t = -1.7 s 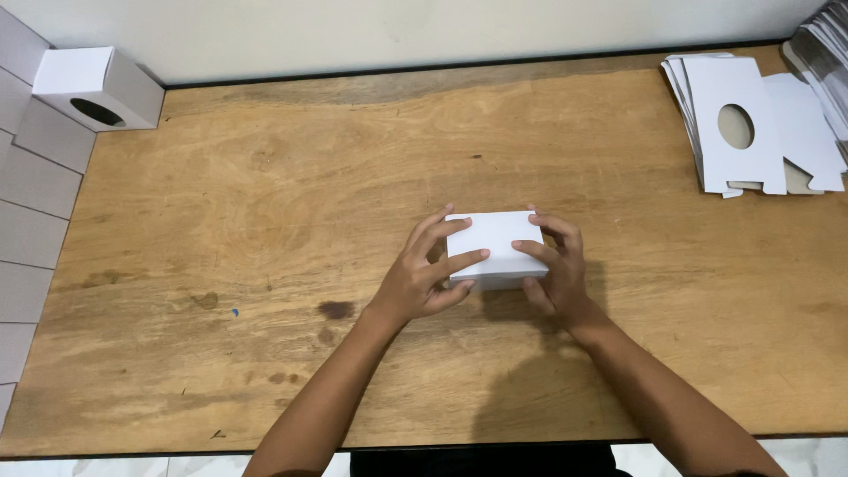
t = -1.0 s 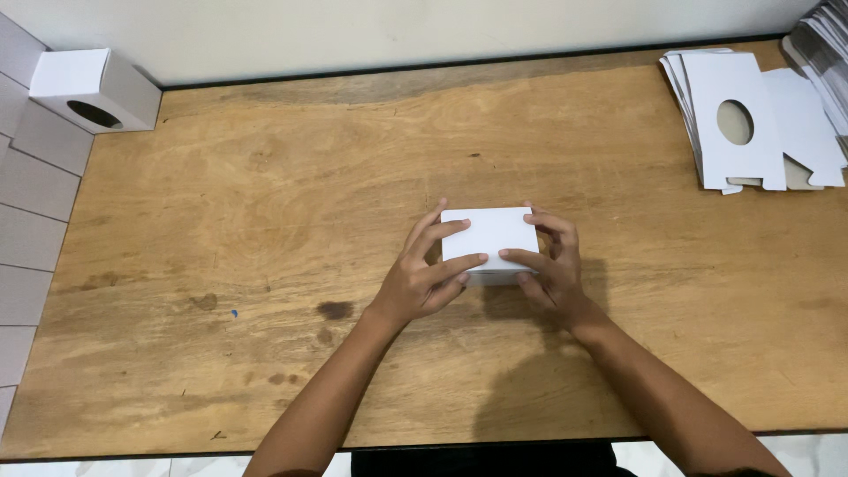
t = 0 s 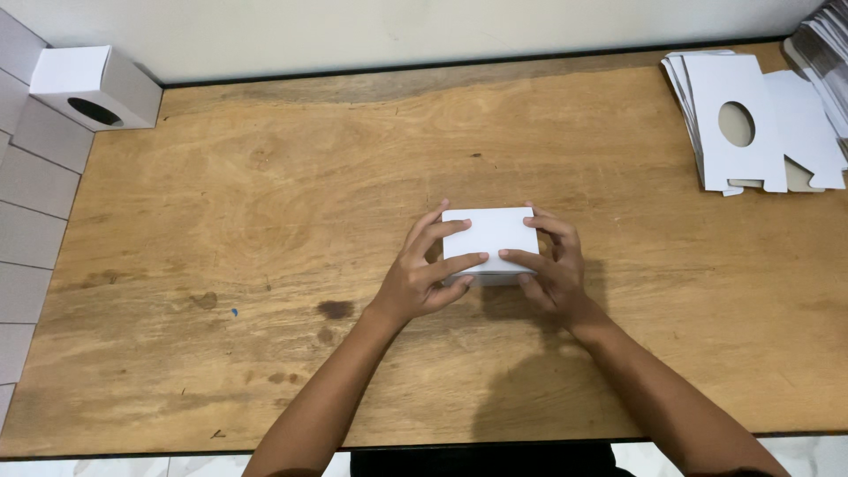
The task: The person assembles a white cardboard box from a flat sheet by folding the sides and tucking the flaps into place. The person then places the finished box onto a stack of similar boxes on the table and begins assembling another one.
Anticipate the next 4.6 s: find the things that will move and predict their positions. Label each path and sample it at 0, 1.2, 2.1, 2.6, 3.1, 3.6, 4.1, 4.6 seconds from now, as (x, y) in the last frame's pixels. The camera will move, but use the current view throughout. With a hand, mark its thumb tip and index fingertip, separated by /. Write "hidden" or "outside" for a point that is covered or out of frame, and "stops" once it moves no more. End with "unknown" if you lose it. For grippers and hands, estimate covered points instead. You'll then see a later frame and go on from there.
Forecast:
white cardboard box with oval window: (490, 245) (490, 246) (490, 246) (491, 245) (487, 241) (485, 241) (484, 242) (500, 226)
left hand: (476, 275)/(485, 259) (475, 277)/(485, 263) (477, 278)/(484, 264) (473, 283)/(486, 258) (468, 269)/(469, 253) (476, 318)/(466, 228) (467, 288)/(468, 223) (447, 241)/(455, 215)
right hand: (523, 274)/(503, 254) (519, 278)/(502, 256) (521, 271)/(502, 257) (518, 272)/(514, 232) (525, 276)/(519, 217) (510, 280)/(521, 226) (522, 285)/(531, 220) (507, 258)/(552, 205)

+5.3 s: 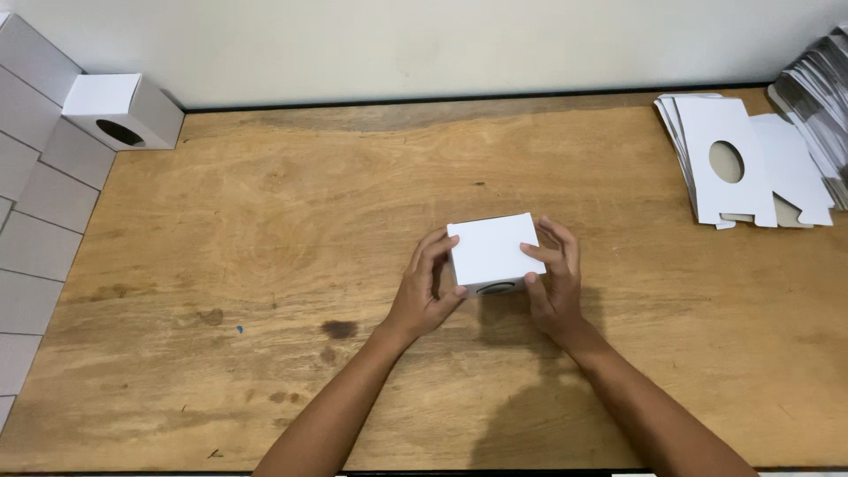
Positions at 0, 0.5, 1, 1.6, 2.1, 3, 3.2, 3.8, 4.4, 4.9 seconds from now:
white cardboard box with oval window: (496, 254) (500, 258) (498, 256) (496, 257) (498, 263) (486, 241) (486, 242) (477, 249) stops
left hand: (466, 288)/(456, 237) (460, 282)/(453, 225) (464, 287)/(450, 222) (453, 271)/(448, 220) (462, 285)/(437, 219) (471, 282)/(477, 271) (470, 287)/(478, 278) (469, 291)/(471, 279) (468, 295)/(466, 290) (468, 292)/(469, 283)
right hand: (530, 275)/(522, 247) (553, 275)/(532, 234) (555, 276)/(539, 221) (537, 271)/(554, 215) (534, 278)/(539, 220) (490, 299)/(529, 259) (490, 298)/(525, 262) (483, 306)/(509, 273) (481, 304)/(508, 280) (482, 299)/(512, 267)

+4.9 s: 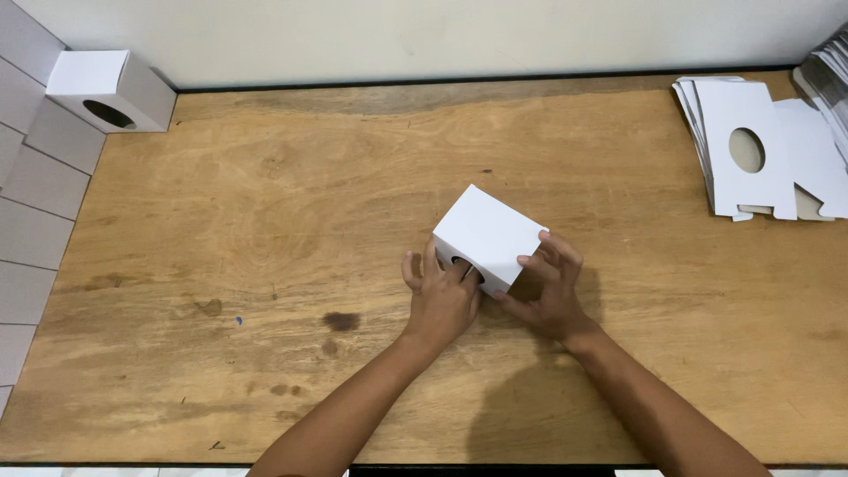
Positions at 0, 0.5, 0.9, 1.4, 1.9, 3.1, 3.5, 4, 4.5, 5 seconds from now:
white cardboard box with oval window: (489, 238) (489, 238) (526, 237) (487, 251) (452, 244) (106, 135) (94, 127) stops
left hand: (474, 284)/(475, 275) (474, 283)/(478, 274) (500, 300)/(474, 281) (437, 273)/(438, 218) (394, 268)/(401, 226) (47, 147)/(57, 151) (69, 141)/(48, 156) (78, 142)/(53, 157) (115, 139)/(46, 156) (118, 138)/(47, 156)
right hand: (489, 292)/(522, 260) (492, 292)/(525, 257) (559, 258)/(581, 217) (498, 294)/(533, 239) (466, 287)/(491, 225) (103, 166)/(94, 105) (94, 157)/(88, 99) (118, 170)/(92, 103) (135, 172)/(111, 112) (142, 172)/(124, 107)

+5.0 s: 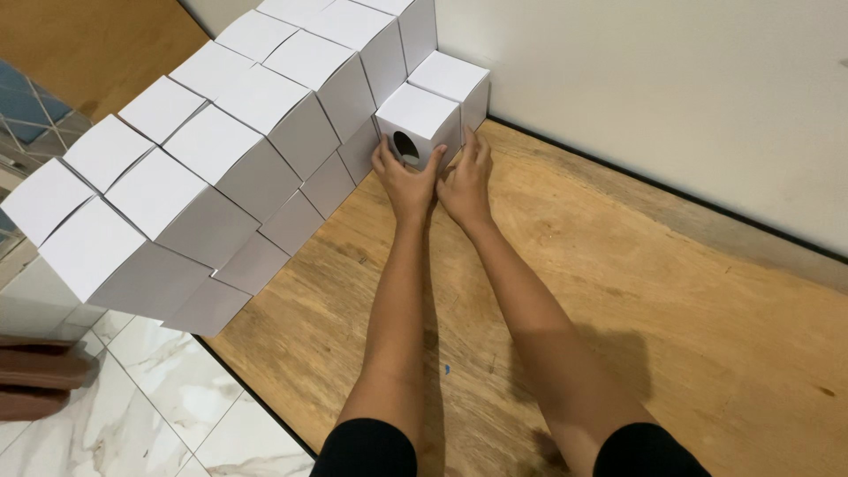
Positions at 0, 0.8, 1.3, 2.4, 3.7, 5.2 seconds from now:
left hand: (447, 149)/(384, 135) (463, 176)/(397, 173) (673, 364)/(655, 306) outside outside outside
right hand: (440, 182)/(468, 125) (470, 202)/(474, 155) (658, 375)/(665, 314) outside outside outside

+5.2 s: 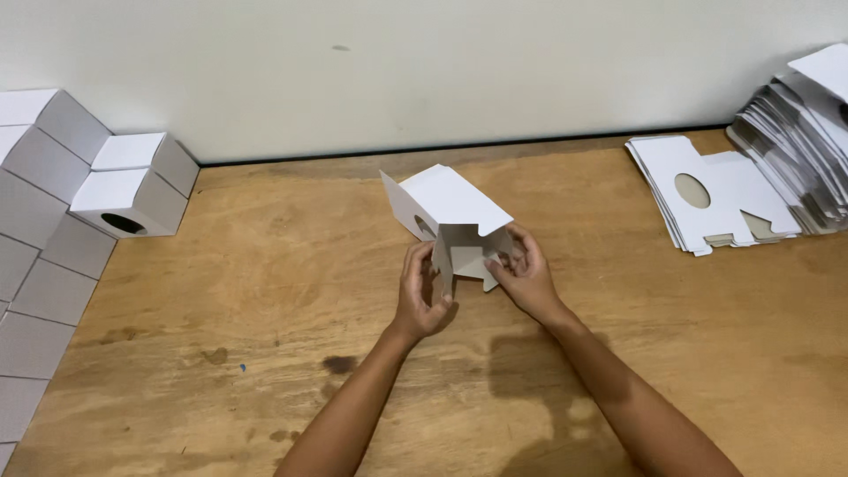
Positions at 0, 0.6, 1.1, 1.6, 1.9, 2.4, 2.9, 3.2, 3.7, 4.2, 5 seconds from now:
white die-cut cardboard box blank: (453, 227) (464, 204) (463, 197) (459, 205) (459, 206) (452, 214) (448, 214) (451, 220) (450, 215) (452, 220) (442, 217)
left hand: (455, 295)/(442, 242) (452, 288)/(446, 232) (476, 280)/(442, 229) (477, 281)/(441, 238) (474, 278)/(440, 239) (467, 272)/(437, 256) (456, 260)/(431, 261) (462, 265)/(449, 263) (460, 265)/(447, 267) (463, 269)/(454, 259) (449, 259)/(443, 259)
right hand: (484, 263)/(502, 224) (487, 261)/(505, 227) (513, 248)/(525, 234) (486, 259)/(505, 249) (469, 274)/(499, 236) (473, 277)/(496, 265) (482, 273)/(478, 273) (483, 271)/(490, 271) (499, 261)/(486, 247) (483, 270)/(494, 271) (475, 262)/(484, 255)

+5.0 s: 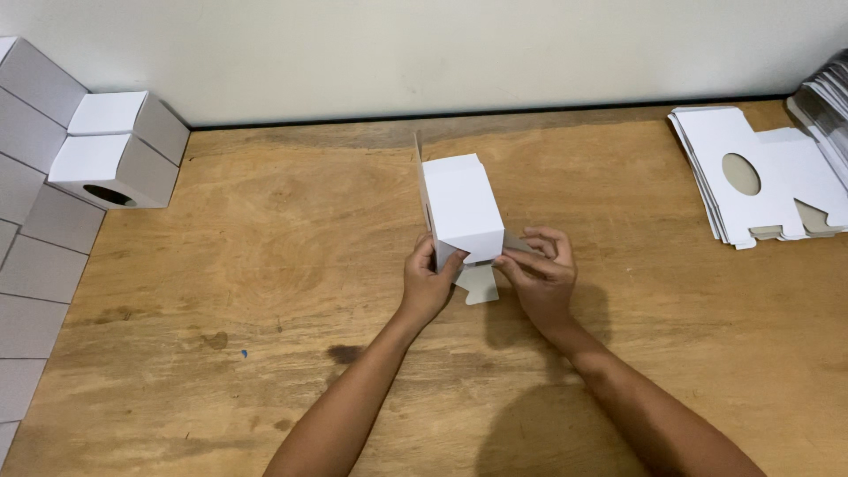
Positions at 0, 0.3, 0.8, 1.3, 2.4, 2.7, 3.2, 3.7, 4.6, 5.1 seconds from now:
white die-cut cardboard box blank: (464, 216) (466, 214) (470, 215) (472, 217) (474, 218) (473, 217) (474, 219) (466, 216) (454, 209) (448, 206)
left hand: (465, 250)/(457, 249) (472, 257)/(464, 240) (477, 266)/(467, 242) (480, 268)/(467, 244) (480, 272)/(464, 245) (473, 269)/(464, 243) (473, 264)/(465, 246) (472, 257)/(464, 246) (445, 241)/(440, 247) (442, 241)/(438, 243)
right hand: (494, 256)/(505, 249) (498, 254)/(508, 250) (497, 261)/(509, 256) (492, 265)/(505, 266) (492, 265)/(511, 273) (491, 265)/(507, 269) (497, 261)/(502, 265) (500, 256)/(500, 254) (498, 261)/(482, 255) (485, 283)/(483, 249)

